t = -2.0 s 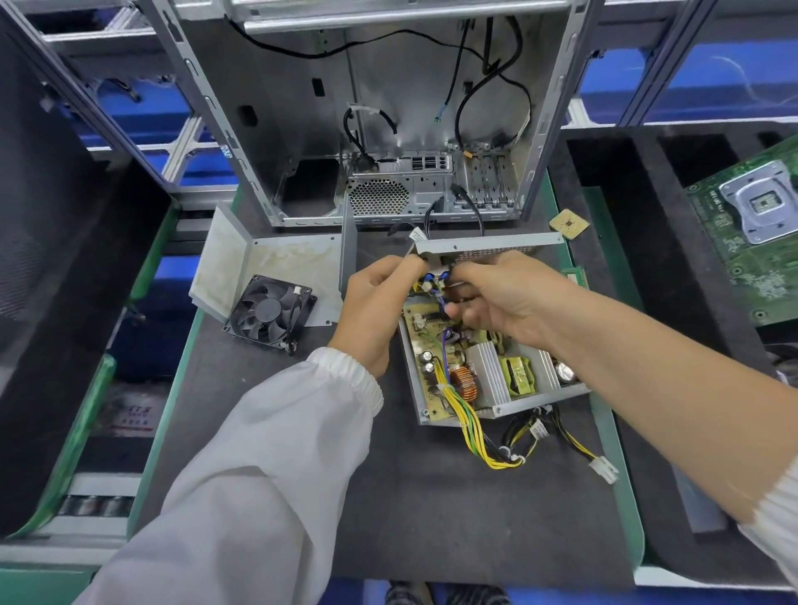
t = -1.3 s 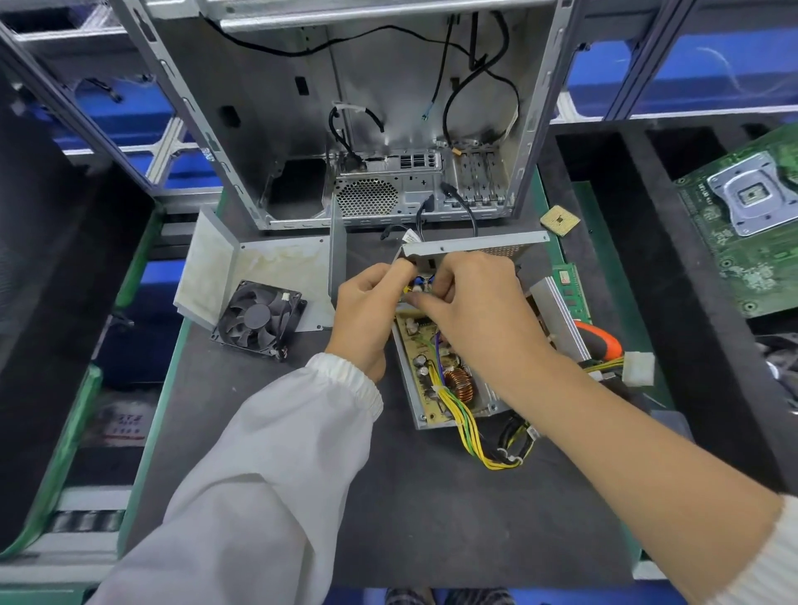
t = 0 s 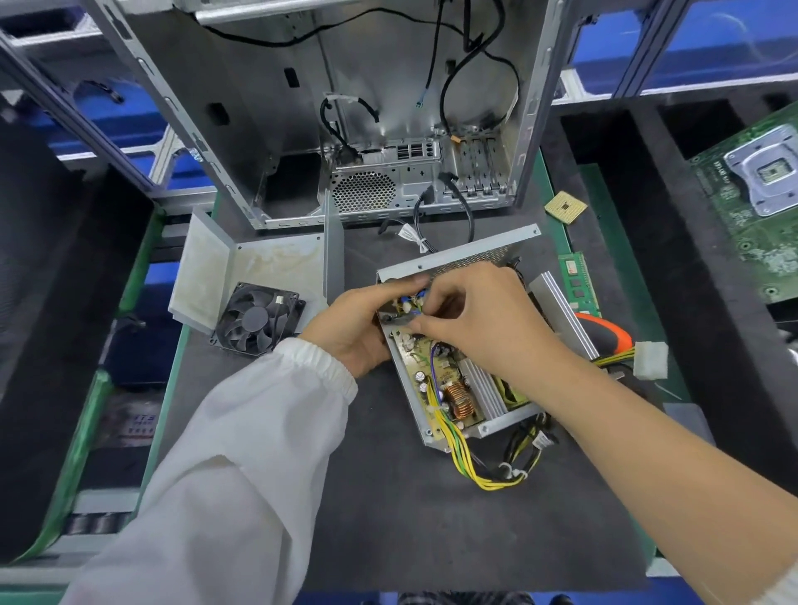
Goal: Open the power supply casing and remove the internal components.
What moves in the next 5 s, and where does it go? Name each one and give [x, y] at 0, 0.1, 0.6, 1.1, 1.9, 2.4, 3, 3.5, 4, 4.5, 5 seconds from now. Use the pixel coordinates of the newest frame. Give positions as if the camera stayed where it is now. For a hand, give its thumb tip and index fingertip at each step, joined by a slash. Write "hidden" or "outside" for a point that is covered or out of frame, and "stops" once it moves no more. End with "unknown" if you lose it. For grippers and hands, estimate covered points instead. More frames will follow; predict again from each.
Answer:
grey metal power supply casing base: [474, 334] [471, 334] [474, 335] [474, 334] [499, 328] [535, 315] [514, 325] [476, 349] [475, 457] [452, 382] [446, 445]
yellow power supply circuit board with wires: [471, 372] [468, 372] [464, 380] [462, 378] [505, 353] [534, 335] [513, 337] [488, 367] [485, 414] [452, 365] [462, 410]
left hand: [431, 288]/[441, 288] [429, 287]/[437, 286] [432, 292]/[427, 285] [427, 292]/[427, 288] [458, 244]/[445, 278] [503, 207]/[453, 271] [460, 211]/[444, 280] [345, 280]/[398, 369] [420, 384]/[411, 371] [379, 342]/[356, 356] [404, 330]/[387, 333]
right hand: [402, 319]/[420, 323] [402, 322]/[418, 324] [407, 305]/[419, 316] [409, 312]/[419, 327] [441, 286]/[453, 300] [488, 265]/[478, 277] [596, 332]/[626, 378] [564, 302]/[584, 310] [480, 315]/[430, 263] [449, 250]/[346, 247] [425, 387]/[395, 276]

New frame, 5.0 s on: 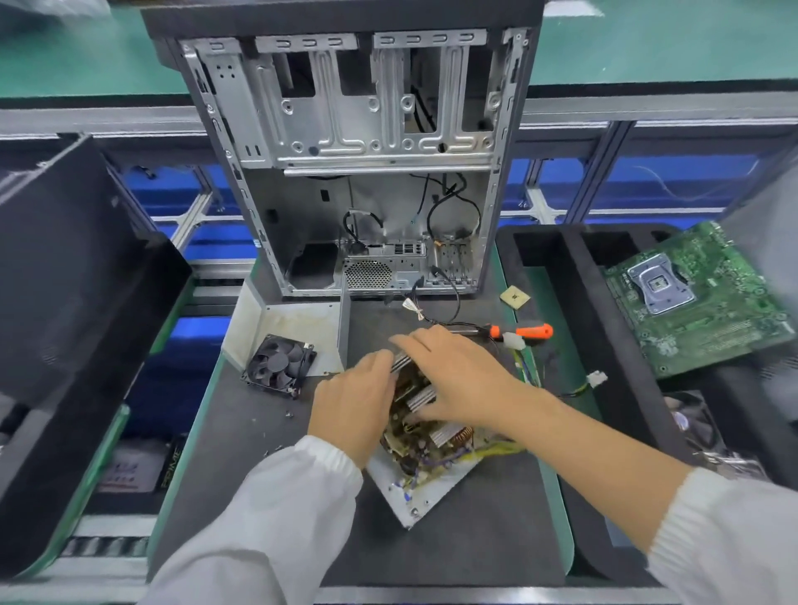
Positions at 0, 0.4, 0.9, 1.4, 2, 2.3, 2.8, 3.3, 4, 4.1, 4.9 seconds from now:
grey metal power supply casing base: [418, 455] [404, 461] [392, 475] [404, 449] [406, 356] [416, 368] [402, 381] [414, 437] [413, 378] [413, 363] [420, 358]
yellow power supply circuit board with wires: [430, 430] [420, 423] [410, 431] [433, 405] [513, 320] [516, 333] [512, 351] [484, 345] [524, 370] [531, 386] [448, 443]
left hand: [393, 371]/[381, 372] [372, 358]/[381, 370] [419, 365]/[441, 364] [420, 321]/[434, 326] [344, 296]/[344, 302] [375, 315]/[368, 318] [374, 303]/[360, 310] [357, 379]/[347, 382] [358, 301]/[385, 301] [387, 275]/[409, 283] [444, 293]/[453, 305]
right hand: [405, 413]/[389, 334] [423, 415]/[394, 367] [437, 452]/[396, 388] [448, 410]/[420, 357] [517, 313]/[540, 271] [519, 322]/[548, 288] [515, 339]/[541, 294] [472, 334]/[448, 290] [525, 349]/[519, 293] [537, 371]/[540, 313] [460, 430]/[500, 413]

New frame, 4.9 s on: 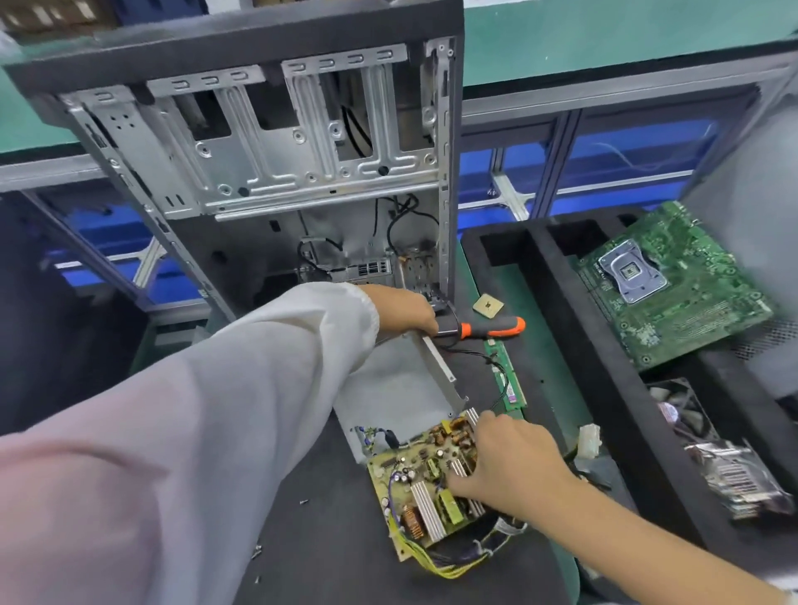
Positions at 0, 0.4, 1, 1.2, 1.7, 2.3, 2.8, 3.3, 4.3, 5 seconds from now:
grey metal power supply casing base: [397, 389] [387, 390] [387, 387] [385, 388] [382, 375] [387, 375] [379, 376] stops
yellow power supply circuit board with wires: [434, 484] [417, 491] [414, 469] stops
orange and black screwdriver: [480, 328] [480, 328] [480, 328] [480, 328] [480, 328] [508, 336] [455, 423] outside outside outside
black cable with white tag: [480, 358] [480, 358] [460, 368] [485, 344] [485, 407] [485, 407] hidden hidden hidden hidden
left hand: [411, 318]/[423, 328] [388, 316]/[380, 298] [325, 361]/[335, 369] [335, 363]/[350, 371] [325, 337]/[351, 335] [323, 358]/[318, 339] [429, 324]/[457, 353] [197, 467]/[201, 485] outside outside
right hand: [444, 470]/[483, 444] [411, 482]/[463, 442] [473, 385]/[486, 379] [501, 351]/[497, 349] [472, 350]/[450, 329] [514, 349]/[528, 336] [452, 377]/[476, 391] [257, 524]/[283, 554] outside outside

